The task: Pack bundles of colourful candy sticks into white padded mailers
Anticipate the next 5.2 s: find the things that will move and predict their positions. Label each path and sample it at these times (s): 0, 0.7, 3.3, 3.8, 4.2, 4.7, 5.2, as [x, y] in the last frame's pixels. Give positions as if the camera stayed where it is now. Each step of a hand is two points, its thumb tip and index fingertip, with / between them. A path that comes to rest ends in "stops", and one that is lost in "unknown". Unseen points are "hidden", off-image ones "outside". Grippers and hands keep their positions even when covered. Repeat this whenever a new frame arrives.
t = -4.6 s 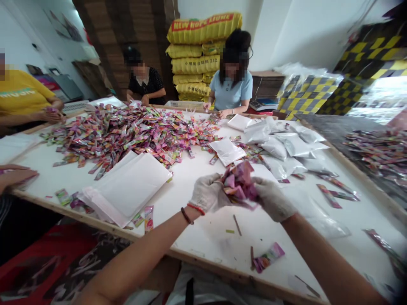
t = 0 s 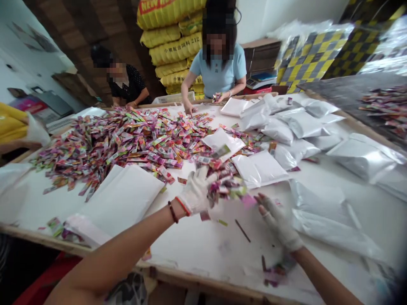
bundle of colourful candy sticks: [228, 186] [236, 227] [233, 235] [236, 235] [247, 236] [245, 226] [254, 248]
left hand: [216, 198]/[216, 177] [205, 209]/[205, 208] [200, 210]/[203, 207] [207, 212]/[212, 210] [229, 233]/[229, 226] [233, 208]/[228, 203] [214, 240]/[217, 233]
right hand: [261, 207]/[259, 195] [260, 222]/[254, 216] [243, 205]/[244, 202] [249, 197]/[250, 195] [252, 194]/[252, 187] [251, 218]/[251, 213] [268, 246]/[269, 241]

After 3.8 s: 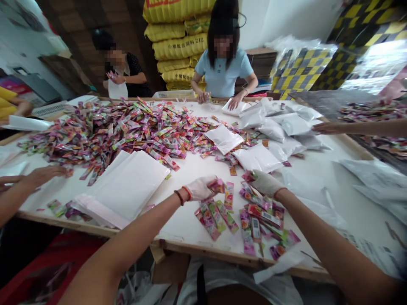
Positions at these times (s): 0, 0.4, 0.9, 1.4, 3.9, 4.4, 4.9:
bundle of colourful candy sticks: [237, 212] [246, 214] [244, 207] [252, 222] [254, 220] [237, 217] [237, 223]
white padded mailer: [130, 185] [130, 185] [130, 185] [130, 185] hidden [202, 201] [202, 200]
left hand: [213, 193]/[217, 191] [231, 209]/[231, 205] [234, 192]/[229, 189] [217, 217]/[220, 212] unknown
right hand: [248, 182]/[249, 181] [251, 180]/[250, 175] [249, 200]/[249, 196] [263, 221]/[264, 218] [245, 215]/[245, 217] [238, 226]/[238, 216] [230, 217]/[229, 217]

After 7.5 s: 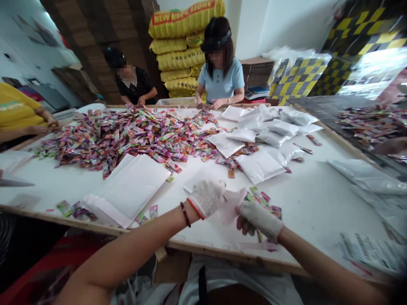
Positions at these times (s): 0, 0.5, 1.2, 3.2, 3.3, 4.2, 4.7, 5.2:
bundle of colourful candy sticks: [262, 205] [262, 205] [262, 205] [258, 208] [252, 204] [237, 199] [234, 199] [229, 197]
left hand: [224, 192]/[220, 189] [221, 195]/[221, 192] [211, 209]/[221, 198] unknown

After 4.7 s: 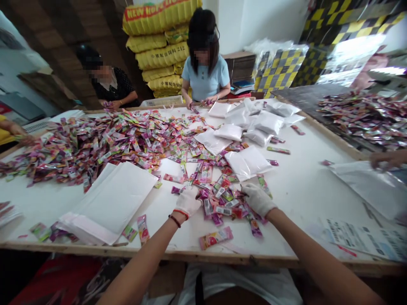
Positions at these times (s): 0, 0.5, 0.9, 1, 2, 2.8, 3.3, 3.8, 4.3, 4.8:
bundle of colourful candy sticks: [223, 199] [217, 198] [219, 200] [219, 203] [225, 199] [226, 200] [229, 194] [252, 200] [263, 212] [256, 206]
left hand: [200, 199]/[199, 196] [202, 185]/[208, 182] [201, 188]/[201, 184] [208, 201]/[203, 199] [209, 200]/[215, 192] [223, 188]/[224, 187] [222, 193]/[223, 192] [208, 211]/[211, 205] [212, 213]/[214, 207] [210, 191]/[210, 187]
right hand: [247, 194]/[242, 193] [225, 191]/[216, 187] [232, 198]/[226, 190] [230, 214]/[224, 202] [238, 189]/[239, 185] [234, 211]/[230, 207] [234, 198]/[235, 198] [255, 200]/[257, 194] [273, 214]/[274, 216] [267, 207]/[264, 207]

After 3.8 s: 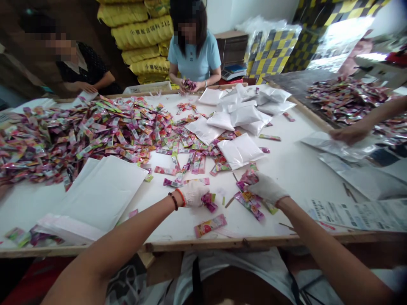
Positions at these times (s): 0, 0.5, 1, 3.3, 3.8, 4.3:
bundle of colourful candy sticks: [245, 188] [256, 198] [249, 193] hidden [245, 199] [231, 211]
white padded mailer: [102, 195] [102, 195] [102, 195] [94, 197] [204, 188] hidden
left hand: [202, 202]/[204, 196] [206, 203]/[207, 198] [203, 182]/[203, 178] [104, 211]/[101, 202] [220, 211]/[219, 210] unknown
right hand: [247, 188]/[250, 181] [264, 200]/[266, 201] [259, 193]/[256, 193] unknown

